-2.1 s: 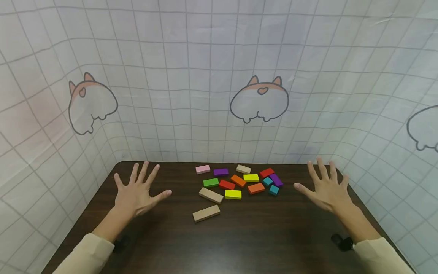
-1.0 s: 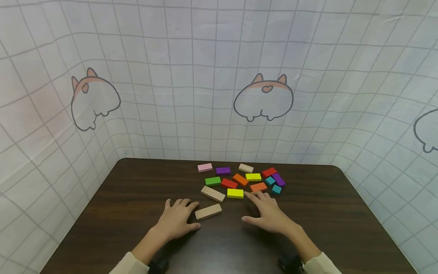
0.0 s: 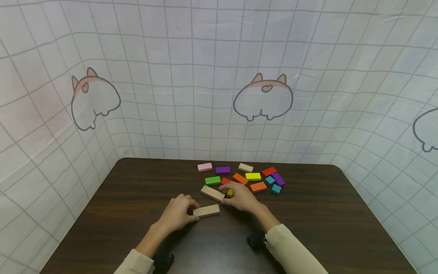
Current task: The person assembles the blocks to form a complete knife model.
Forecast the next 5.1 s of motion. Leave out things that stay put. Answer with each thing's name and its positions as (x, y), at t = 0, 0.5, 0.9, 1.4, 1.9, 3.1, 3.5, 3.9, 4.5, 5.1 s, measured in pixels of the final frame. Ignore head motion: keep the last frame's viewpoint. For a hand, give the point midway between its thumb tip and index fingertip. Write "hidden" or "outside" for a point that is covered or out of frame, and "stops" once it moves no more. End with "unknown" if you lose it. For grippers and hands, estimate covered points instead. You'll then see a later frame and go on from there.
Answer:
long plain wooden block: (206, 211) (203, 211) (203, 211) (201, 207) (199, 203) (199, 201) stops
long plain wooden block: (213, 193) (213, 193) (216, 191) (227, 200) (228, 205) (225, 201) (224, 202) stops
left hand: (200, 211) (197, 210) (197, 208) (195, 205) (193, 201) (194, 198) stops
right hand: (219, 193) (217, 192) (221, 190) (232, 198) (234, 201) (231, 200) stops

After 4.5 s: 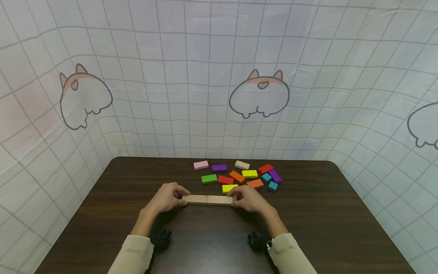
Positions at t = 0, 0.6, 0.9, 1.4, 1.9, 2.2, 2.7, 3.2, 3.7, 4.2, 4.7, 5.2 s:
yellow block: (230, 188) (230, 188) (230, 188) (230, 188) (230, 188) (230, 188) (230, 188) (231, 189) (244, 193) (246, 201) (240, 201) (239, 200)
right hand: (228, 198) (227, 197) (226, 197) (226, 197) (234, 189) (237, 186) (234, 186) (233, 187) (246, 190) (248, 198) (242, 198) (239, 198)

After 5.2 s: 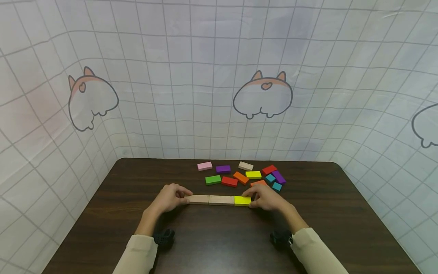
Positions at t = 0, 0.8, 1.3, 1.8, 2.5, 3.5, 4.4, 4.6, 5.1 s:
orange block: (259, 184) (259, 184) (259, 184) (259, 184) (257, 186) (269, 200) (262, 201) stops
right hand: (244, 198) (243, 198) (250, 190) (260, 181) (258, 185) (269, 198) (261, 199) stops

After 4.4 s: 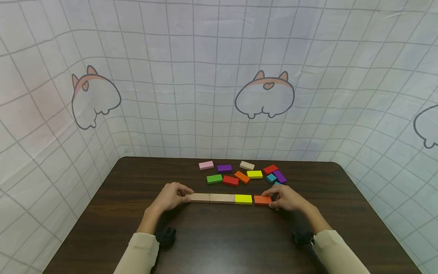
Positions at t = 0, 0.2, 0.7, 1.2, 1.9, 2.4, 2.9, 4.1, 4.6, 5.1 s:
purple block: (280, 177) (280, 177) (280, 177) (280, 177) (280, 177) (280, 176) (280, 176) (287, 178) (288, 190) (285, 200)
right hand: (263, 198) (261, 198) (260, 198) (260, 198) (274, 179) (278, 174) (280, 174) (285, 177) (286, 188) (283, 198)

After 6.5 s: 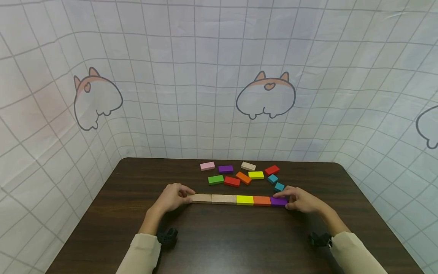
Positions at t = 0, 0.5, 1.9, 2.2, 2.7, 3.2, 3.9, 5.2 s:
orange block: (244, 178) (244, 178) (244, 178) (244, 178) (245, 178) (251, 179) (256, 192) (235, 210)
right hand: (277, 199) (276, 198) (245, 176) (243, 177) (246, 176) (251, 178) (256, 190) (236, 208)

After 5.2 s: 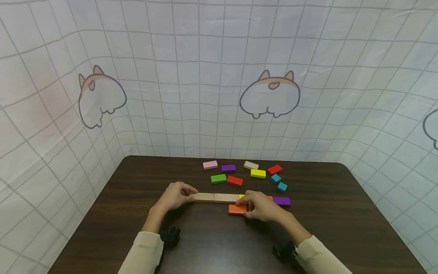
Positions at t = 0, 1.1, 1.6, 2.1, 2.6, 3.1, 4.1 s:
right hand: (239, 207) (235, 206) (234, 204) (233, 204) (234, 202) (239, 182) (236, 179)

